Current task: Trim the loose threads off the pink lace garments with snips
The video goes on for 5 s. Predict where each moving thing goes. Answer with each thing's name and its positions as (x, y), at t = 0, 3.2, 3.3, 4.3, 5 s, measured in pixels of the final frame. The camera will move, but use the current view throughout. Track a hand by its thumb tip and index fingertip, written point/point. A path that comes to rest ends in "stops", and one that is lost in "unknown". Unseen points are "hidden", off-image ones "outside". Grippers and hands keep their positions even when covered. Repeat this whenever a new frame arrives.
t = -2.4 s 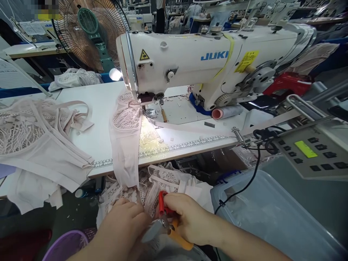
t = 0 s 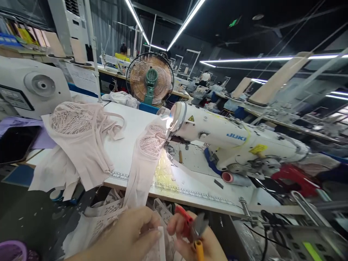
red and orange handled scissors: (195, 232) (173, 237) (172, 238) (171, 236) (169, 239)
pink lace garment: (162, 245) (156, 232) (157, 232) (157, 228) (158, 231)
left hand: (157, 233)/(156, 238) (163, 224)/(146, 222) (165, 224)/(146, 223) (167, 221)/(145, 222) (166, 223)/(146, 225)
right hand: (174, 243)/(179, 239) (179, 257)/(183, 255) (178, 258)/(184, 256) (178, 257)/(182, 250) (175, 257)/(178, 250)

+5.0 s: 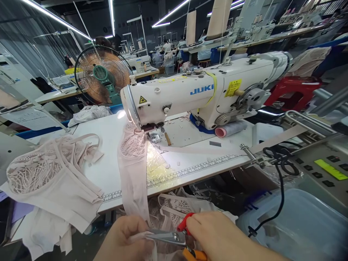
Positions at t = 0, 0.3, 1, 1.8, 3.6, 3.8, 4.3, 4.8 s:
red and orange handled scissors: (181, 238) (180, 239) (184, 232) (181, 238) (179, 239) (179, 239) (183, 238) (185, 225)
pink lace garment: (154, 249) (153, 249) (151, 248) (153, 251) outside outside outside outside
left hand: (155, 240)/(144, 247) (157, 240)/(144, 248) (157, 237)/(144, 243) (158, 238)/(145, 242) outside outside outside (145, 249)/(136, 253)
right hand: (192, 254)/(194, 243) (196, 248)/(198, 248) (194, 252)/(195, 243) (190, 254)/(197, 243) (177, 260)/(178, 245) outside/(191, 247) outside/(196, 246) (179, 253)/(185, 240)

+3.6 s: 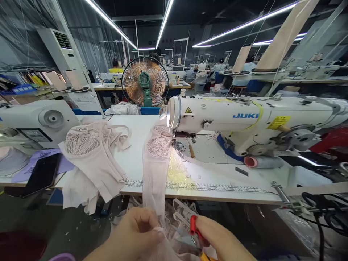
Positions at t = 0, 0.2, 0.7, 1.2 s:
red and orange handled scissors: (196, 239) (195, 239) (199, 240) (201, 231)
pink lace garment: (163, 249) (170, 251) (172, 249) (170, 243)
left hand: (167, 234)/(155, 238) (169, 242)/(155, 242) (165, 240)/(160, 238) (170, 229)/(158, 231)
right hand: (192, 256)/(192, 244) outside/(207, 250) outside/(211, 253) (192, 253)/(200, 244)

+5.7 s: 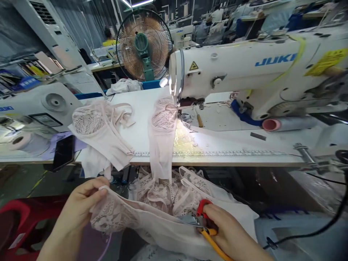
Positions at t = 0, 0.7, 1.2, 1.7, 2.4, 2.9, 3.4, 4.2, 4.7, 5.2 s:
red and orange handled scissors: (200, 223) (197, 224) (221, 224) (252, 224) (241, 204) (240, 200) (249, 194) (256, 201) (261, 207) (258, 205)
pink lace garment: (152, 226) (147, 229) (149, 254) (168, 232) (170, 202) (211, 204) (226, 203) (216, 205) (190, 216) (186, 216)
left hand: (111, 190)/(104, 191) (108, 192)/(103, 193) (94, 213)/(89, 220) (123, 194)/(118, 196) (139, 170)/(134, 170) unknown
right hand: (205, 225)/(212, 228) (202, 228)/(207, 234) unknown

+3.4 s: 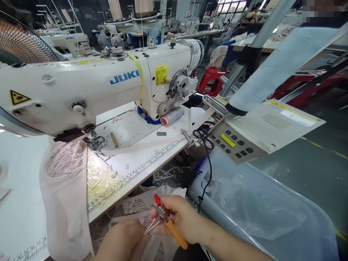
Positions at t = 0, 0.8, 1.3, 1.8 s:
red and orange handled scissors: (164, 216) (172, 215) (178, 217) (175, 217)
pink lace garment: (152, 245) outside outside outside
left hand: (149, 234)/(151, 249) outside/(129, 249) outside outside
right hand: (148, 235)/(166, 222) (161, 228)/(164, 223) (162, 235)/(167, 236) (158, 236)/(166, 238)

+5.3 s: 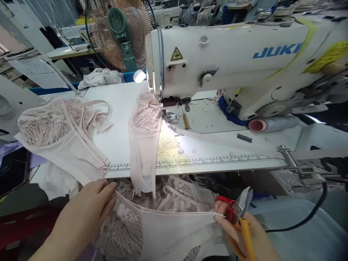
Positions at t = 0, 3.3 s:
pink lace garment: (160, 234) (222, 225)
left hand: (113, 196)/(115, 189) (210, 195)/(207, 208)

